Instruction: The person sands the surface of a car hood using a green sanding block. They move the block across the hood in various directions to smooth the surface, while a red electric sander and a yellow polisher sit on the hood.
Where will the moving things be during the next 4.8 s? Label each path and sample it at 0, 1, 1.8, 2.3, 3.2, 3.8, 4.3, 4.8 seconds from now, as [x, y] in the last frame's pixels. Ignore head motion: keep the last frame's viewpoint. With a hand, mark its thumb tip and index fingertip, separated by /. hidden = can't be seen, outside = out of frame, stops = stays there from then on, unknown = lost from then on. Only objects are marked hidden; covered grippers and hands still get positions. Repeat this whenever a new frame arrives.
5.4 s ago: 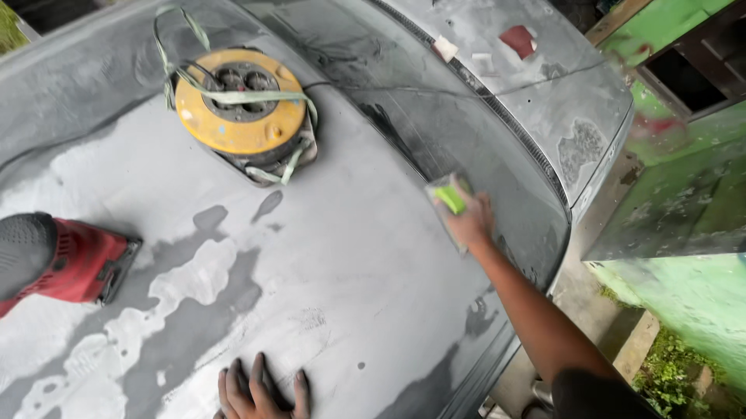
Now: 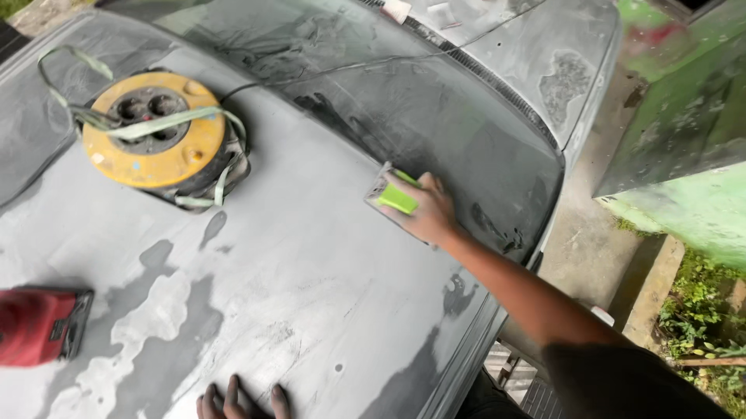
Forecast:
green sanding block: [401, 203] [464, 227] [402, 315] [462, 238] [357, 318] [330, 285] [289, 367] [273, 329]
right hand: [384, 206]/[390, 169] [460, 249]/[465, 207] [388, 346]/[396, 306] [444, 245]/[450, 239] [339, 349]/[345, 321] [318, 313]/[330, 289] [269, 398]/[282, 360] [250, 363]/[270, 327]

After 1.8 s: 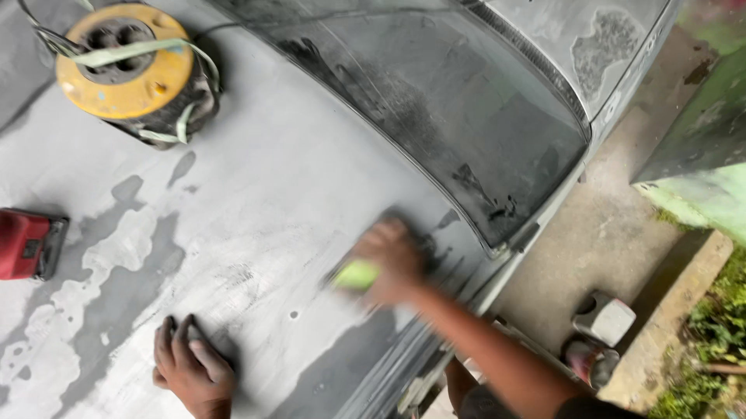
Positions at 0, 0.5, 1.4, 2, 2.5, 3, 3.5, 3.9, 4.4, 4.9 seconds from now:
green sanding block: [366, 268] [435, 190] [313, 264] [288, 230] [238, 306] [222, 268] [209, 216] [296, 93] [257, 119] [253, 172]
left hand: [191, 354]/[184, 330] [193, 345]/[177, 327] [159, 359]/[148, 338] [155, 356]/[144, 337] [152, 367]/[138, 346] [147, 370]/[124, 343] [185, 359]/[136, 344] [210, 348]/[137, 338] [208, 351]/[126, 348] [209, 345]/[123, 345]
right hand: [347, 296]/[363, 259] [413, 196]/[424, 192] [290, 292]/[301, 266] [273, 257]/[289, 235] [212, 332]/[234, 299] [194, 297]/[222, 266] [190, 239]/[213, 206] [267, 102]/[299, 97] [236, 136]/[260, 123] [248, 198]/[247, 158]

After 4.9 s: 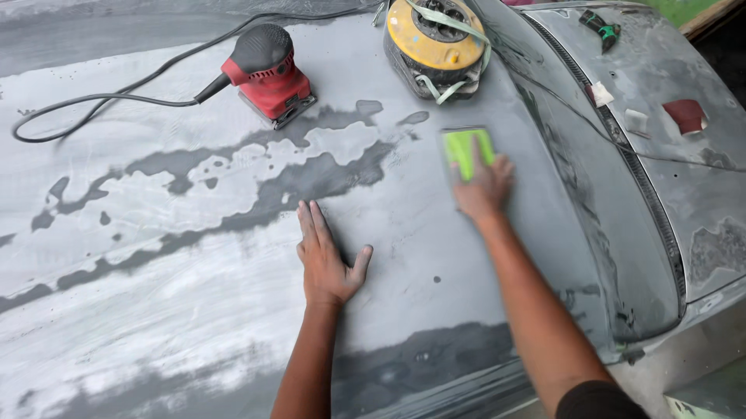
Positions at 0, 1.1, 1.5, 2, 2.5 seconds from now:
green sanding block: [469, 158] [353, 301] [407, 254] [432, 283] outside
left hand: [367, 258]/[311, 213] outside outside outside outside
right hand: [449, 174]/[471, 146] [348, 340]/[345, 297] [393, 276]/[406, 242] [407, 297]/[427, 257] outside

